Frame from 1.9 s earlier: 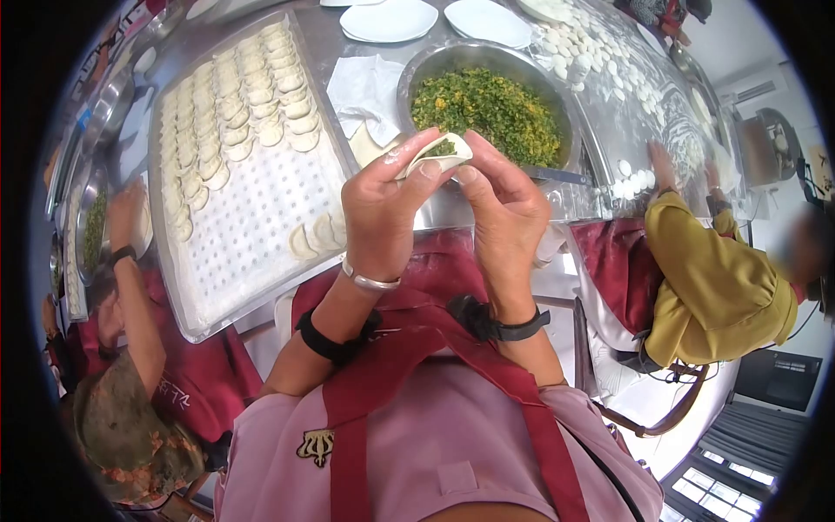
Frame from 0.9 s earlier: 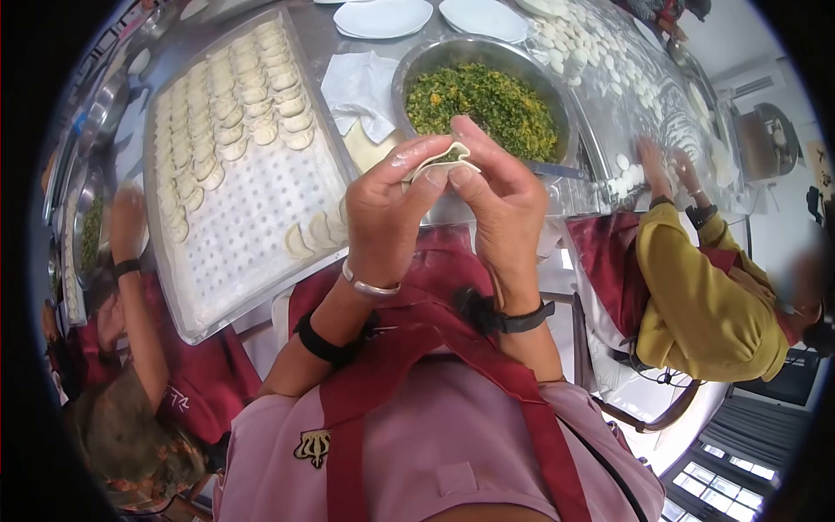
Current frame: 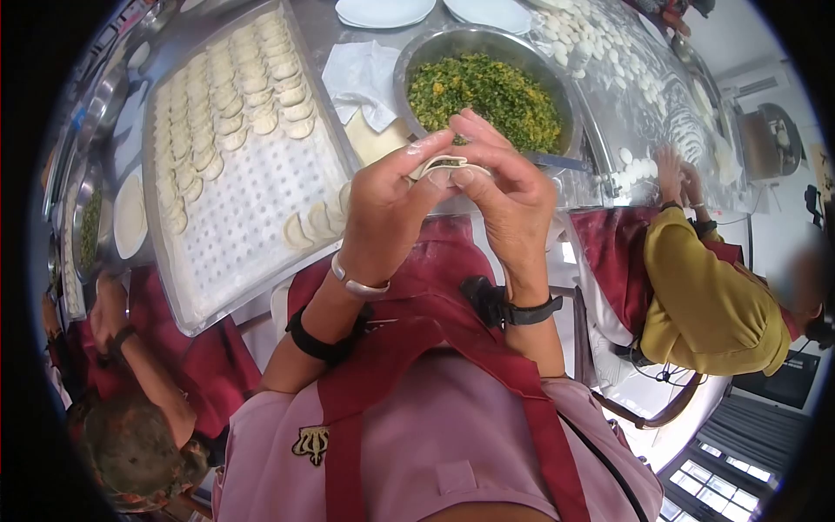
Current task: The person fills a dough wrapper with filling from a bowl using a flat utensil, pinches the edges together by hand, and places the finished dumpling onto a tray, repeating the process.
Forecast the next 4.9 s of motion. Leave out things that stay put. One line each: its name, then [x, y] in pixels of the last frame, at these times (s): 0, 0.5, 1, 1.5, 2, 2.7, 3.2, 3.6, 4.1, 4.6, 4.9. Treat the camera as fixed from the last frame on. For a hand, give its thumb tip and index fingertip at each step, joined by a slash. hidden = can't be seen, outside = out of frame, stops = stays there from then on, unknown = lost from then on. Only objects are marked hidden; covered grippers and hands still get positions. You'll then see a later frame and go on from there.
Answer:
crescent dumpling with green filling: [445, 168] [438, 179] [449, 158] [452, 177] [446, 188] [448, 190] [457, 214] [455, 191] [441, 190] [439, 190] [439, 179]
left hand: [439, 171]/[442, 136] [436, 173]/[447, 140] [447, 174]/[447, 139] [448, 182]/[456, 146] [444, 197]/[453, 154] [446, 196]/[445, 153] [452, 207]/[452, 159] [455, 202]/[456, 158] [457, 201]/[459, 160] [418, 168]/[454, 151] [417, 168]/[447, 140]
right hand: [455, 175]/[453, 148] [449, 186]/[445, 158] [464, 168]/[463, 150] [461, 178]/[461, 156] [454, 187]/[454, 173] [445, 187]/[446, 173] [440, 205]/[436, 185] [442, 184]/[441, 164] [443, 193]/[437, 157] [440, 186]/[436, 141] [451, 172]/[449, 127]

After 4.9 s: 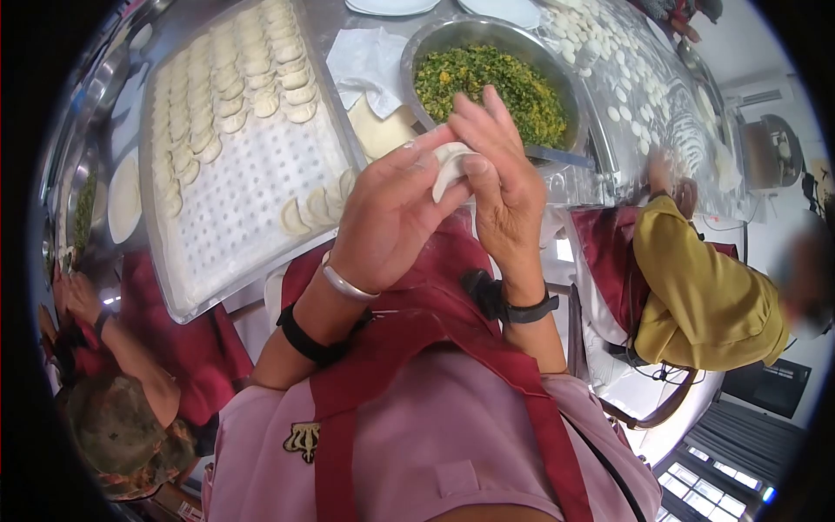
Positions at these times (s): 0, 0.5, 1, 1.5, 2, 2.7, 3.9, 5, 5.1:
crescent dumpling with green filling: [447, 167] [449, 169] [449, 175] [443, 201] [439, 171] [437, 193] [431, 185] [433, 189] [434, 192]
left hand: [426, 154]/[456, 128] [430, 159]/[462, 129] [421, 156]/[465, 137] [417, 154]/[466, 156] [416, 154]/[463, 155] [400, 149]/[451, 160] [422, 187]/[441, 161] [433, 197]/[441, 155] [434, 200]/[442, 158]
right hand: [460, 160]/[459, 115] [466, 158]/[465, 138] [463, 165]/[462, 143] [449, 194]/[445, 181] [450, 177]/[444, 164] [431, 170]/[426, 152] [450, 175]/[450, 147] [440, 180]/[440, 160] [438, 183]/[438, 163]

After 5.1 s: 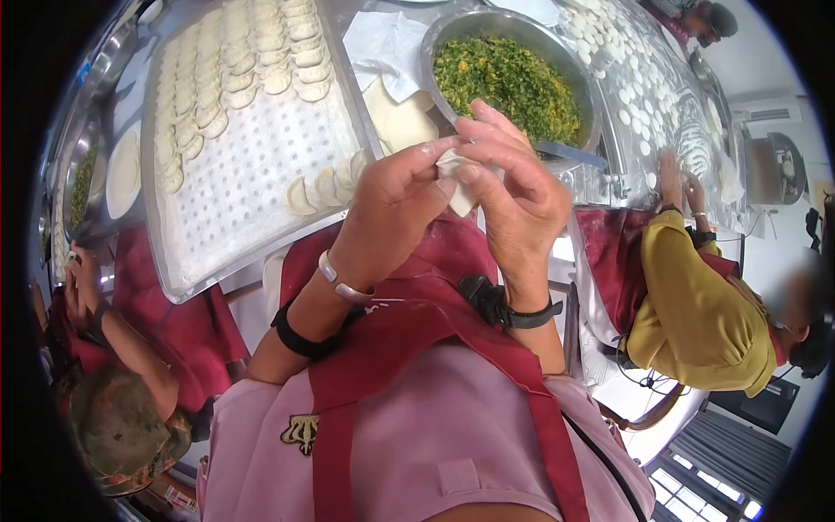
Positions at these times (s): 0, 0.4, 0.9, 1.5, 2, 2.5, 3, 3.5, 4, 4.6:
crescent dumpling with green filling: [457, 177] [455, 181] [459, 202] [452, 166] [460, 162] [443, 163] [430, 167] [359, 165] [269, 197] [289, 212]
left hand: [456, 186]/[465, 145] [454, 189]/[462, 152] [458, 193]/[473, 168] [460, 182]/[465, 147] [423, 147]/[459, 142] [398, 137]/[445, 135] [443, 177]/[440, 143] [337, 173]/[347, 152] [261, 201]/[259, 188] [268, 208]/[262, 196]
right hand: [461, 169]/[464, 148] [457, 170]/[457, 155] [449, 181]/[445, 167] [450, 165]/[447, 137] [456, 149]/[443, 123] [438, 153]/[433, 120] [430, 160]/[434, 118] [439, 162]/[435, 139] [440, 176]/[430, 162] [435, 183]/[428, 168]

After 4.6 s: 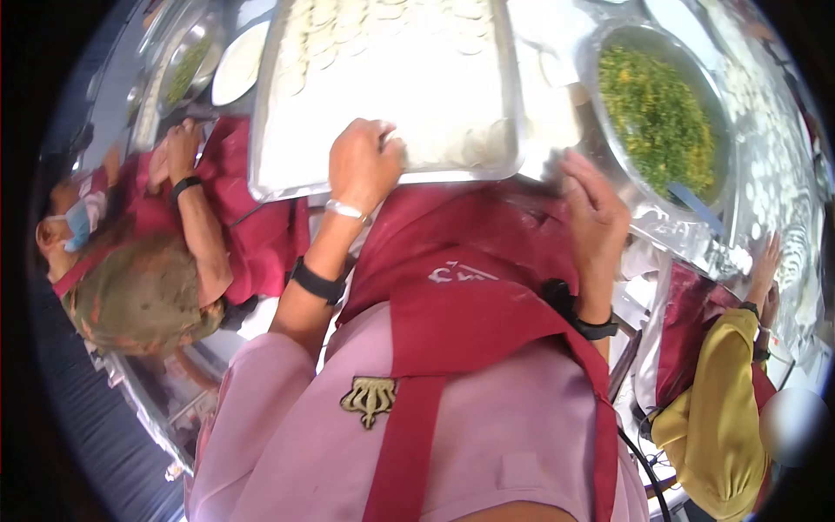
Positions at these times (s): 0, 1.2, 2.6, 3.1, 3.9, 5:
round dough wrapper: [551, 115] [551, 115] [526, 87] [546, 129] [564, 161] [557, 139]
left hand: [388, 142]/[385, 128] [326, 148]/[316, 162] [304, 130]/[303, 136] [411, 113]/[413, 109] [581, 137]/[592, 131] [549, 92]/[541, 91]
right hand: [568, 182]/[567, 165] [542, 99]/[550, 76] [512, 110]/[527, 86] [567, 162]/[581, 137] [584, 188]/[586, 176] [582, 191]/[582, 179]

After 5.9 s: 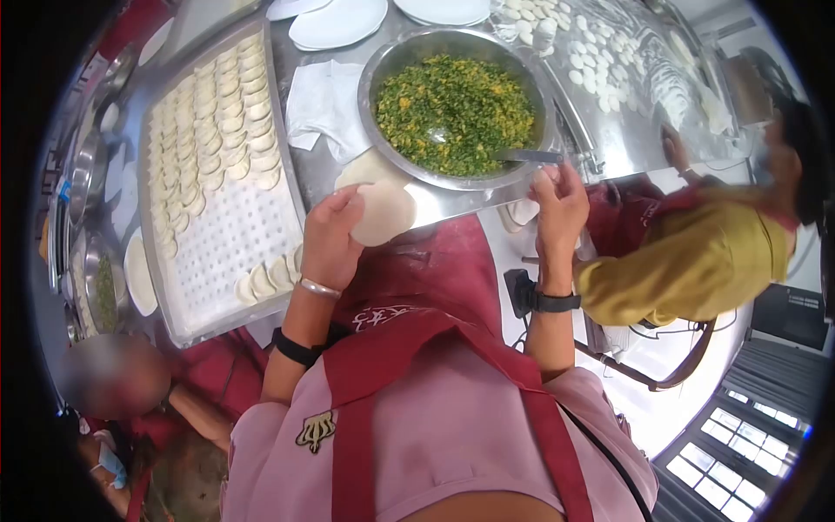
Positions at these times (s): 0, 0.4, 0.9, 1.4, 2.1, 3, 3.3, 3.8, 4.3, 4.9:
round dough wrapper: [381, 213] [373, 221] [376, 215] [361, 193] [372, 129] [387, 134] [381, 148] [385, 155] [392, 161] [408, 164]
flat metal filling spatula: [532, 155] [504, 148] [474, 128] [462, 121] [467, 109] [446, 133] [442, 147] [438, 146] [554, 154] [525, 162]
left hand: [358, 200]/[372, 185] [355, 212]/[369, 196] [354, 205]/[372, 191] [346, 184]/[370, 167] [354, 121]/[370, 105] [350, 112]/[394, 104] [346, 127]/[389, 118] [349, 133]/[388, 127] [373, 150]/[395, 135] [381, 148]/[413, 136]
right hand: [540, 172]/[553, 158] [514, 139]/[513, 136] [491, 117]/[486, 118] [482, 112]/[475, 110] [504, 114]/[492, 107] [495, 128]/[484, 121] [490, 134]/[479, 130] [485, 132]/[473, 131] [561, 148]/[558, 145] [491, 183]/[500, 157]

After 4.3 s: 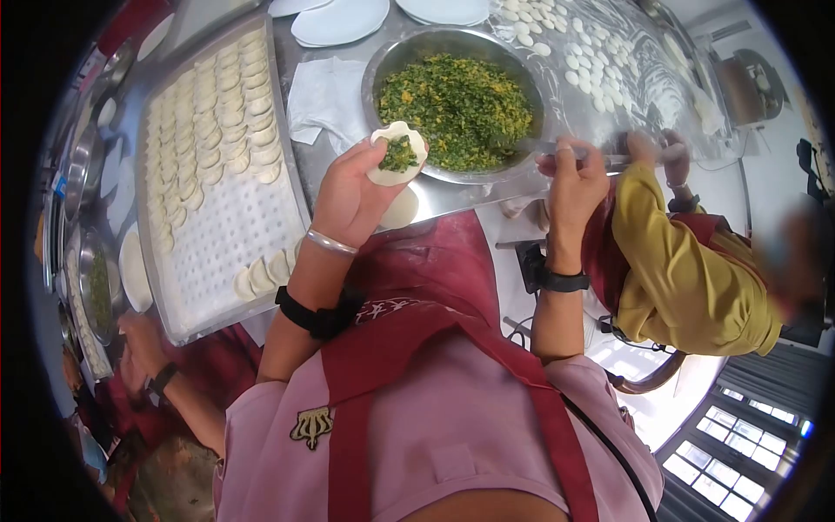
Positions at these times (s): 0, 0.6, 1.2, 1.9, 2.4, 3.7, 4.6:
round dough wrapper: [397, 154] [413, 156] [412, 157] [396, 129] [403, 136] [400, 158] [396, 173]
flat metal filling spatula: [555, 149] [528, 154] stops
left hand: [379, 141]/[400, 129] [388, 139]/[418, 129] [392, 152]/[419, 139] [381, 135]/[384, 114] [398, 146]/[396, 118] [407, 161]/[408, 135] [397, 174]/[405, 136]
right hand: [561, 143]/[557, 140] [495, 174]/[505, 149] [435, 160]/[438, 152] [435, 144]/[443, 116] [426, 141]/[427, 125] [417, 159]/[418, 144] [414, 175]/[411, 152]

